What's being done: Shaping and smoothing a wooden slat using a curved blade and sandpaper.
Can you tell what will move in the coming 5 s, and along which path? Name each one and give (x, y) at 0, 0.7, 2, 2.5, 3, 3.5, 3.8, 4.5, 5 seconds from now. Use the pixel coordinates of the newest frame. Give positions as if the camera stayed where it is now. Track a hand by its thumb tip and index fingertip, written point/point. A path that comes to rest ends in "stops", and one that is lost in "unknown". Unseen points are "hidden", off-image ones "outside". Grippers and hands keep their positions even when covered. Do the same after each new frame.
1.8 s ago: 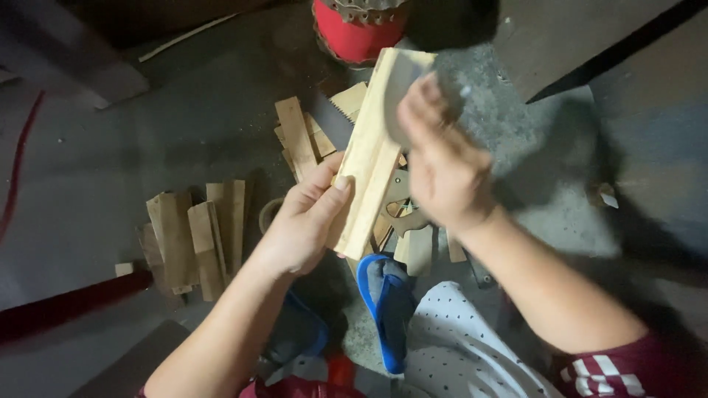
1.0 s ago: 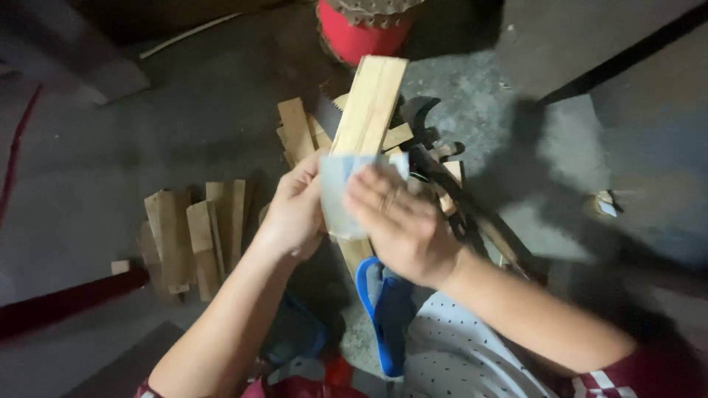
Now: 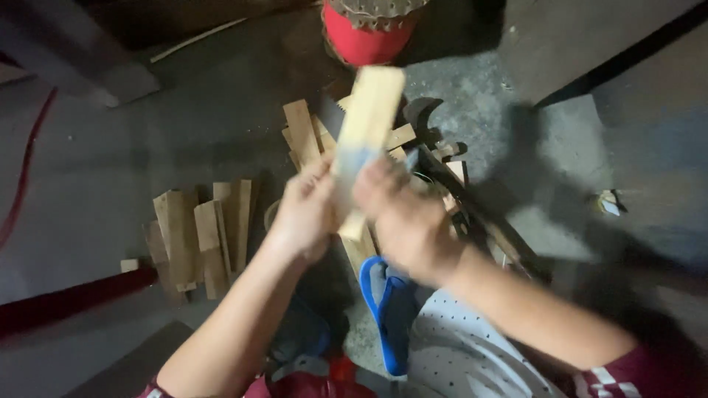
pale wooden slat: (366, 146) (375, 142) (295, 103) (308, 145) (383, 140) (476, 89) (500, 104) (471, 130) (471, 130)
wooden slat with nail holes: (302, 137) (302, 137) (302, 137) (302, 137) (302, 137) (302, 137) (315, 143) (324, 160) (282, 166)
sandpaper sheet: (356, 177) (367, 190) (476, 128) (472, 139) (377, 205) (464, 146) (490, 151) (415, 174) (458, 101)
left hand: (338, 168)/(347, 154) (346, 164)/(356, 143) (286, 151)/(272, 113) (297, 170)/(299, 149) (330, 175)/(347, 178) (318, 185)/(312, 177) (339, 178)/(302, 162) (323, 199)/(327, 158) (326, 207)/(353, 147)
right hand: (363, 200)/(354, 193) (370, 203)/(353, 191) (503, 127)/(490, 111) (497, 135)/(486, 123) (386, 200)/(396, 212) (473, 140)/(476, 145) (498, 147)/(506, 141) (445, 172)/(444, 185) (480, 139)/(491, 149)

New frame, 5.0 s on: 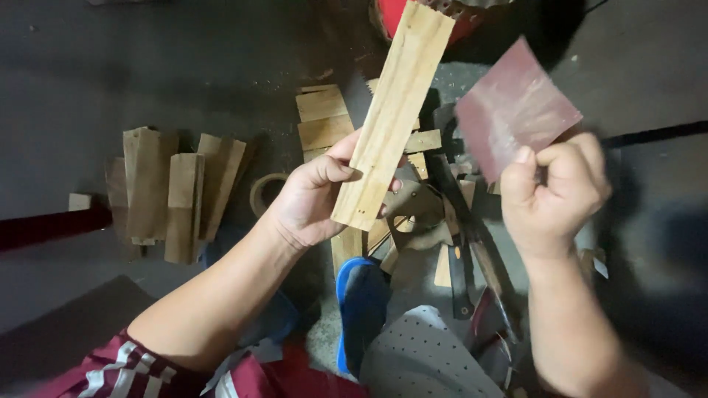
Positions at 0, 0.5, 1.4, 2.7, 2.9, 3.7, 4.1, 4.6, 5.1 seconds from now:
wooden slat with nail holes: (393, 116) (434, 158) (494, 164) (485, 150) (501, 145) (510, 129) (472, 167) (480, 161) (486, 152)
sandpaper sheet: (515, 108) (471, 104) (550, 114) (454, 144) (455, 139) (419, 168) (502, 115) (469, 129) (456, 154)
left hand: (347, 179)/(389, 123) (395, 159)/(421, 139) (410, 168)/(430, 162) (390, 176)/(402, 186) (382, 171)/(397, 176) (392, 172)/(399, 177) (393, 166)/(413, 165) (384, 170)/(401, 174) (390, 181)/(402, 186)
right hand: (524, 155)/(532, 168) (412, 156)/(465, 91) (457, 137)/(467, 118) (422, 193)/(412, 172) (418, 192)/(410, 169) (393, 211)/(392, 191) (440, 157)/(432, 148) (427, 175)/(423, 147) (420, 192)/(415, 173)

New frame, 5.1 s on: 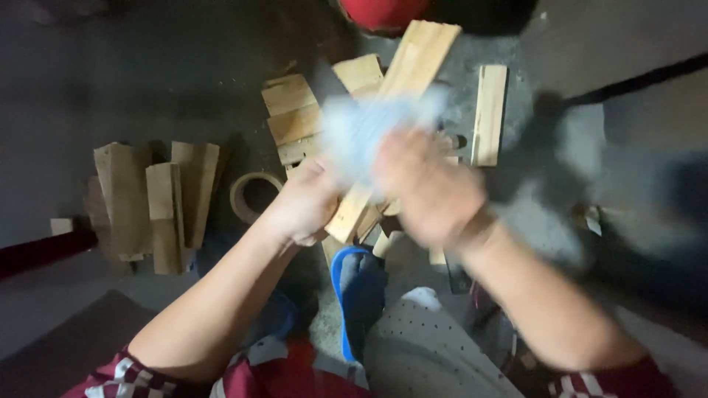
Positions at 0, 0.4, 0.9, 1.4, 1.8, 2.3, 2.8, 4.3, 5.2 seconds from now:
wooden slat with nail holes: (393, 127) (292, 103) (316, 87) (346, 87) (374, 103) (373, 78) (373, 94) (361, 123) (350, 137)
sandpaper sheet: (376, 133) (372, 134) (369, 120) stops
curved sickle blade: hidden (430, 92) (440, 163) (465, 173) (439, 204) (311, 218) (352, 183) (452, 102) (427, 108)
left hand: (358, 170)/(371, 173) (271, 139)/(285, 122) (302, 136)/(320, 124) (321, 142)/(337, 129) (335, 122)/(361, 93) (320, 95)/(361, 74) (314, 111)/(344, 98) (315, 138)/(344, 108) (306, 159)/(333, 121)
right hand: (383, 177)/(374, 158) (399, 126)/(395, 115) (434, 171)/(447, 172) (469, 177)/(470, 178) (435, 214)/(433, 223) (343, 239)/(356, 251) (391, 213)/(388, 213) (462, 116)/(465, 138) (444, 130)/(448, 145)

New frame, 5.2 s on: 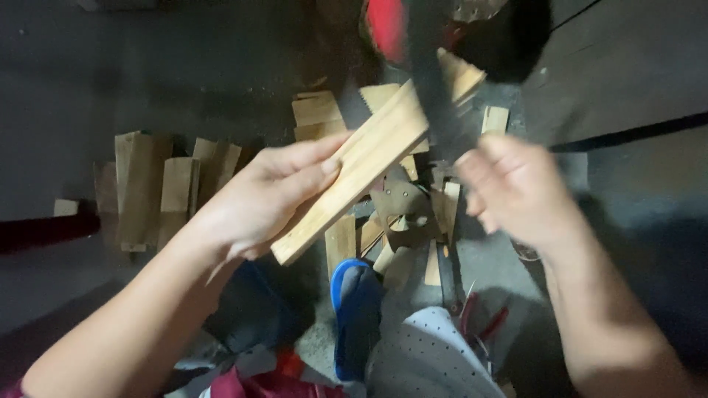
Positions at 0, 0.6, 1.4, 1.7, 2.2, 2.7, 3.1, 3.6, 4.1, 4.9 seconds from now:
wooden slat with nail holes: (376, 157) (377, 161) (336, 78) (274, 120) (252, 117) (231, 114) (317, 93) (369, 63) (362, 28) (361, 86)
curved sickle blade: (451, 138) (409, 155) (610, 226) (630, 272) (600, 317) (649, 346) (587, 243) (497, 156) (347, 130) (398, 128)
left hand: (334, 172)/(360, 140) (339, 174)/(363, 146) (311, 74)/(328, 96) (271, 68)/(290, 95) (209, 53)/(231, 82) (205, 52)/(239, 70) (290, 85)/(310, 99) (328, 77)/(353, 70) (314, 53)/(328, 71) (313, 90)/(345, 87)
right hand: (462, 161)/(463, 175) (433, 183)/(436, 194) (636, 196)/(595, 221) (655, 242)/(614, 269) (632, 305)/(590, 305) (685, 326)/(637, 341) (626, 189)/(577, 227) (508, 128)/(476, 117) (354, 138)/(332, 157) (406, 139)/(383, 154)

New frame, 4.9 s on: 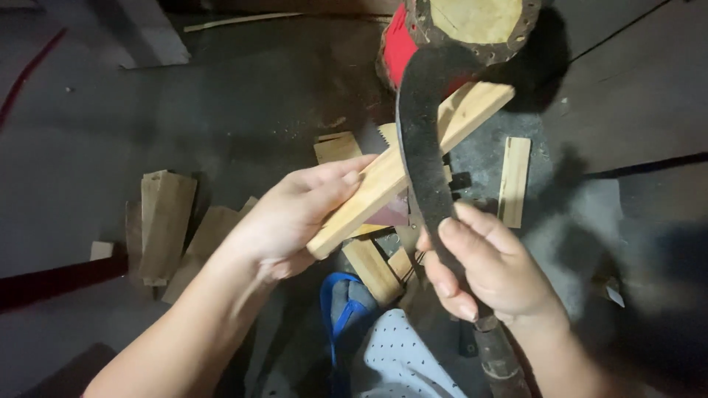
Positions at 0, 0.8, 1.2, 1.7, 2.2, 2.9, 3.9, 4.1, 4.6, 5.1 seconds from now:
wooden slat with nail holes: (398, 171) (418, 162) (428, 152) (421, 143) (416, 144) (368, 182) (372, 195) (413, 148) (421, 179) (395, 186)
curved sickle blade: (438, 216) (410, 222) (379, 232) (372, 237) (370, 235) (447, 209) (479, 209) (379, 229) (422, 220) (449, 211)
left hand: (354, 180)/(381, 170) (354, 181)/(380, 170) (369, 155)/(392, 158) (374, 155)/(394, 157) (348, 179)/(370, 162) (316, 195)/(341, 175) (312, 204)/(344, 188) (361, 151)/(381, 158) (366, 197)/(377, 203) (341, 202)/(363, 208)
right hand: (446, 227)/(425, 240) (417, 244)/(406, 251) (392, 249)/(376, 266) (385, 242)/(378, 254) (388, 237)/(376, 242) (453, 209)/(432, 225) (485, 207)/(461, 222) (389, 230)/(373, 257) (431, 217)/(416, 235) (459, 208)/(436, 231)

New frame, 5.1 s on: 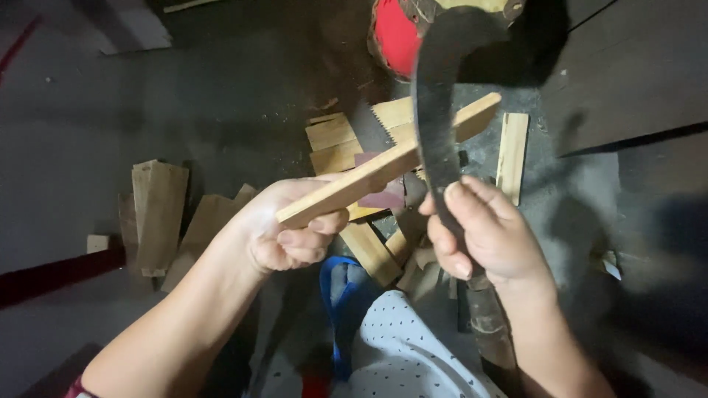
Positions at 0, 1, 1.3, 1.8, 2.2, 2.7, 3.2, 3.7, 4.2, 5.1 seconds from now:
wooden slat with nail holes: (389, 164) (421, 142) (402, 169) (378, 185) (361, 191) (335, 167) (401, 140) (431, 136) (444, 133) (382, 170)
curved sickle blade: (445, 188) (360, 223) (375, 216) (420, 202) (468, 193) (480, 183) (366, 222) (342, 236) (349, 232) (426, 201)
left hand: (335, 181)/(356, 187) (337, 177)/(341, 196) (337, 186)/(346, 200) (334, 191)/(360, 201) (304, 201)/(333, 200) (285, 176)/(307, 176) (351, 137)/(365, 168) (372, 163)/(408, 173) (371, 172)/(414, 171) (312, 175)/(319, 209)
right hand: (455, 185)/(431, 208) (368, 226)/(378, 272) (390, 227)/(390, 260) (433, 202)/(411, 226) (478, 188)/(451, 206) (491, 178)/(462, 193) (378, 220)/(365, 255) (358, 243)/(349, 272) (364, 237)/(355, 270) (438, 196)/(417, 228)

